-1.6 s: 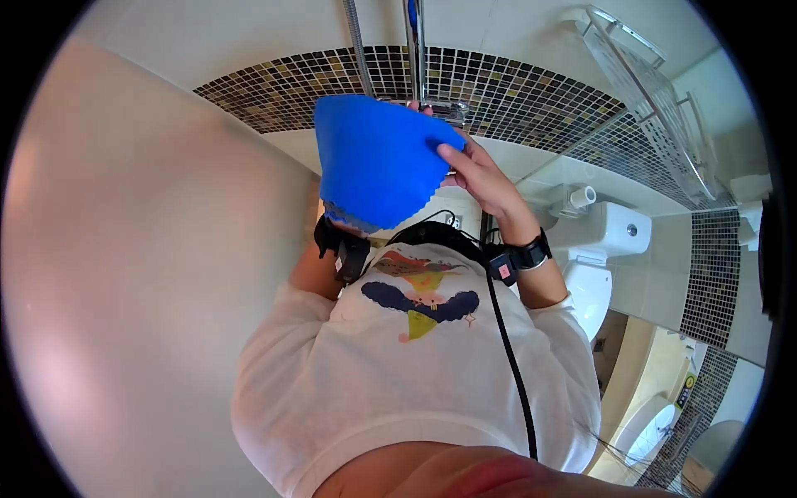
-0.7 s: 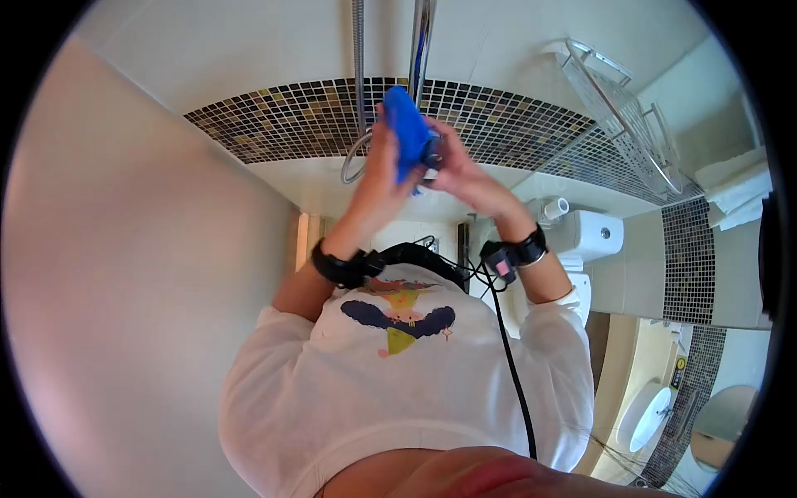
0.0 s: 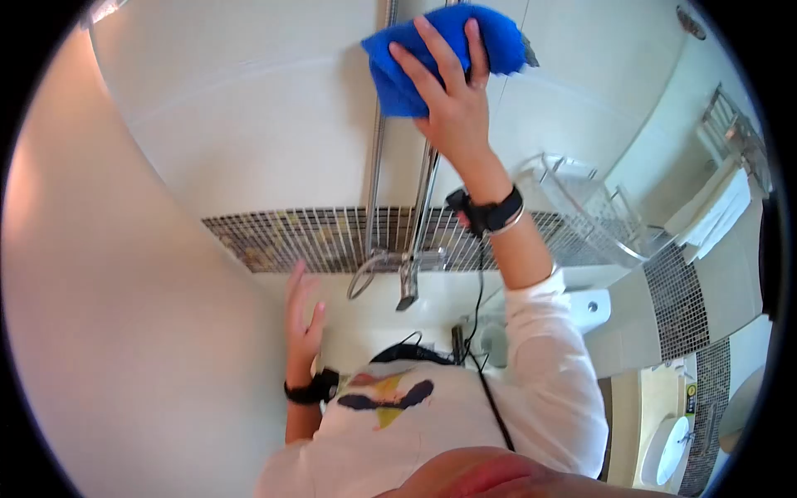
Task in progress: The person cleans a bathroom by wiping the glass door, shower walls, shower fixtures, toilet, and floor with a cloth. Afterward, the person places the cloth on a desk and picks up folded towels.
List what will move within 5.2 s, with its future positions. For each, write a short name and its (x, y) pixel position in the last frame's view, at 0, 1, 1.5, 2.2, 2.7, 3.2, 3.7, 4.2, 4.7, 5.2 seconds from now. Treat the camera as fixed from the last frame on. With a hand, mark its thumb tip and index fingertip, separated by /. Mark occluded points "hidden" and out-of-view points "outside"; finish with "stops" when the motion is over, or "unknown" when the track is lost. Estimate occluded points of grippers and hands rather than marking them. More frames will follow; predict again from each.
blue and gray cleaning cloth: (438, 57) (410, 196) (402, 234) (573, 133) (475, 172) (507, 239) (475, 245) (425, 309) (406, 310) (429, 329)
left hand: (314, 315)/(312, 295) (301, 310)/(311, 304) (310, 323)/(319, 317) (305, 313)/(315, 309) (300, 300)/(309, 296) (297, 313)/(307, 308) (295, 321)/(305, 317) (317, 317)/(327, 316) (301, 333)/(310, 330) (303, 332)/(311, 330)
right hand: (417, 88)/(403, 63) (431, 65)/(437, 29) (396, 241)/(402, 226) (545, 118)/(579, 90) (442, 184)/(438, 164) (498, 247)/(498, 231) (463, 247)/(488, 231) (440, 304)/(433, 302) (399, 311)/(410, 295) (428, 329)/(433, 312)

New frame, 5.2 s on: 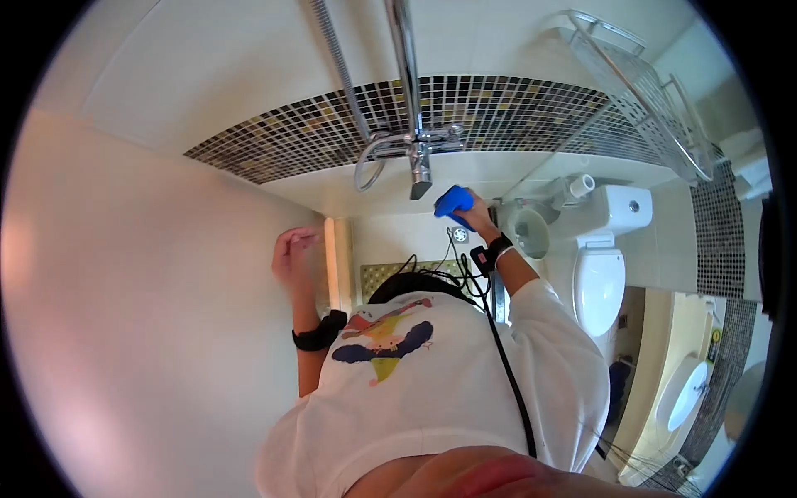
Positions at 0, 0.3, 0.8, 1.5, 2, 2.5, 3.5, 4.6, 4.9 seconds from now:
blue and gray cleaning cloth: (453, 204) (472, 132) (428, 142) (458, 138) (528, 126) (484, 66) (517, 188) (602, 223) (630, 192)
left hand: (293, 234)/(303, 228) (289, 226)/(298, 219) (289, 230)/(299, 223) (272, 237)/(281, 231) (258, 243)/(267, 235) (263, 224)/(272, 217) (373, 190)/(379, 180) (583, 200)/(573, 173) (643, 205)/(630, 174)
right hand: (452, 205)/(457, 184) (467, 152)/(478, 108) (432, 143)/(427, 113) (451, 133)/(452, 128) (511, 116)/(540, 104) (478, 65)/(479, 41) (518, 184)/(521, 191) (642, 260)/(639, 237) (744, 280)/(755, 262)

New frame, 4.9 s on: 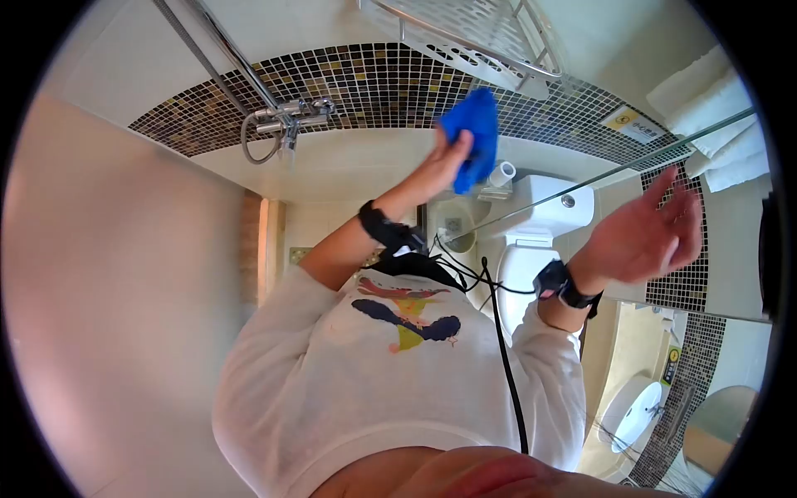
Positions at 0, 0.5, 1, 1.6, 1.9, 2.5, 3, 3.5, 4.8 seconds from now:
blue and gray cleaning cloth: (473, 137) (503, 154) (493, 142) (509, 124) (474, 161) (479, 177) (496, 192) (619, 232) (504, 91)
left hand: (483, 147)/(481, 121) (498, 163)/(500, 129) (473, 120)/(473, 110) (495, 115)/(493, 87) (466, 135)/(473, 125) (478, 161)/(487, 150) (506, 188)/(486, 148) (593, 284)/(613, 248) (574, 169)/(554, 154)
right hand: (667, 231)/(693, 200) (617, 158)/(682, 151) (591, 165)/(649, 134) (589, 164)/(647, 128) (590, 168)/(643, 125) (588, 163)/(635, 128) (582, 156)/(637, 136) (641, 279)/(650, 199) (510, 102)/(514, 76)

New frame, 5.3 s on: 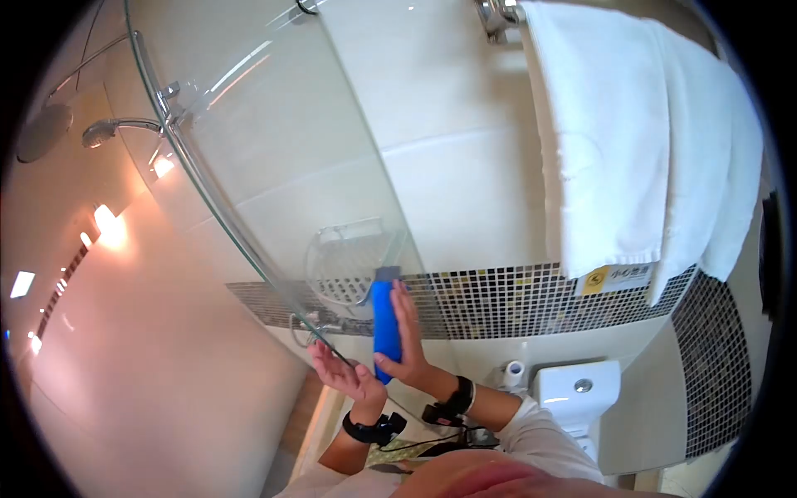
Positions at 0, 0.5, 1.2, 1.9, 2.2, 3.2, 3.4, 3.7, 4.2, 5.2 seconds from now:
blue and gray cleaning cloth: (386, 324) (478, 204) (456, 84) (514, 123) (451, 141) (532, 174) (532, 196) (531, 226) (529, 238) outside
left hand: (357, 365)/(307, 355) (364, 364)/(325, 359) (376, 364)/(354, 370) (369, 365)/(365, 370) (362, 366)/(367, 375) (350, 366)/(340, 362) (351, 367)/(339, 361) (349, 366)/(340, 361) (355, 358)/(356, 347) outside/(437, 497)
right hand: (373, 347)/(392, 290) (462, 188)/(485, 146) (439, 98)/(444, 57) (472, 130)/(501, 98) (465, 153)/(458, 112) (558, 194)/(565, 165) (619, 216)/(633, 200) (518, 224)/(540, 203) (531, 259)/(537, 230) outside

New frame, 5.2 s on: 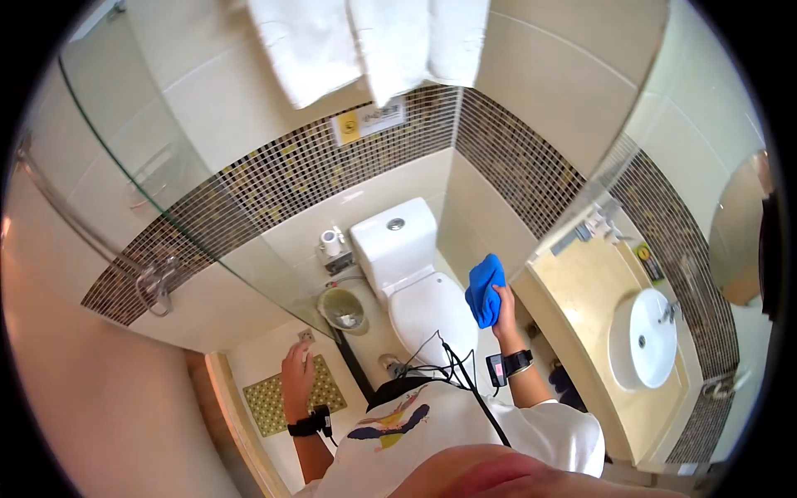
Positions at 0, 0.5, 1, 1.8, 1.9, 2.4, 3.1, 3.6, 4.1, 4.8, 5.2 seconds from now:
blue and gray cleaning cloth: (484, 290) (614, 112) (538, 94) (628, 35) (601, 51) (616, 45) (563, 69) (533, 181) (508, 151) (471, 114) (477, 45)
left hand: (311, 355)/(307, 344) (359, 320)/(350, 309) (564, 134)/(533, 87) (629, 46)/(619, 13) (609, 95)/(600, 62) (621, 36)/(614, 7) (573, 70)/(563, 41) (544, 190)/(528, 166) (565, 30)/(559, 3) (471, 101)/(458, 99) (481, 37)/(467, 26)
right hand: (497, 279)/(493, 269) (603, 110)/(627, 85) (556, 107)/(550, 68) (645, 56)/(651, 41) (646, 57)/(649, 41) (646, 56)/(652, 41) (645, 59)/(653, 44) (647, 60)/(654, 45) (650, 61)/(650, 49) (652, 65)/(666, 53) (645, 68)/(657, 55)

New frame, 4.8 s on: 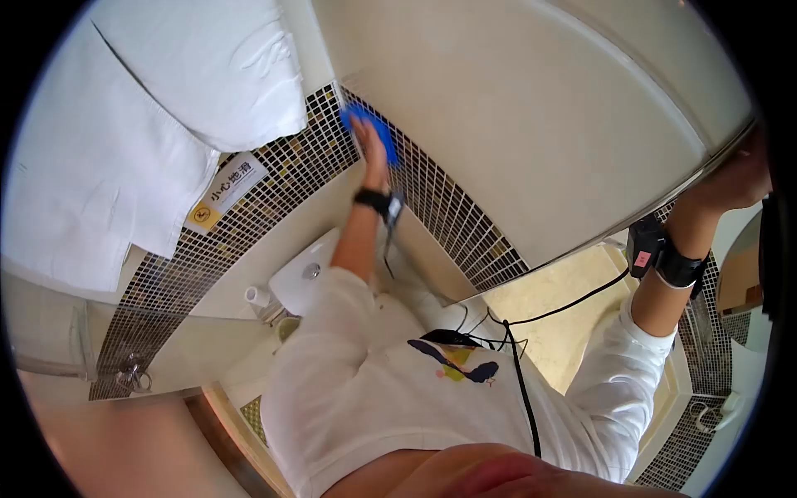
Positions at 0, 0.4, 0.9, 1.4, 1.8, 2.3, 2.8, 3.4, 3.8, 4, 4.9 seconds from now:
blue and gray cleaning cloth: (372, 132) (341, 30) (374, 127) (678, 121) (503, 81) (385, 264) (340, 355) (343, 341) (352, 316) (355, 311) (325, 256)
left hand: (365, 116)/(352, 110) (339, 15)/(317, 0) (369, 109)/(350, 105) unknown

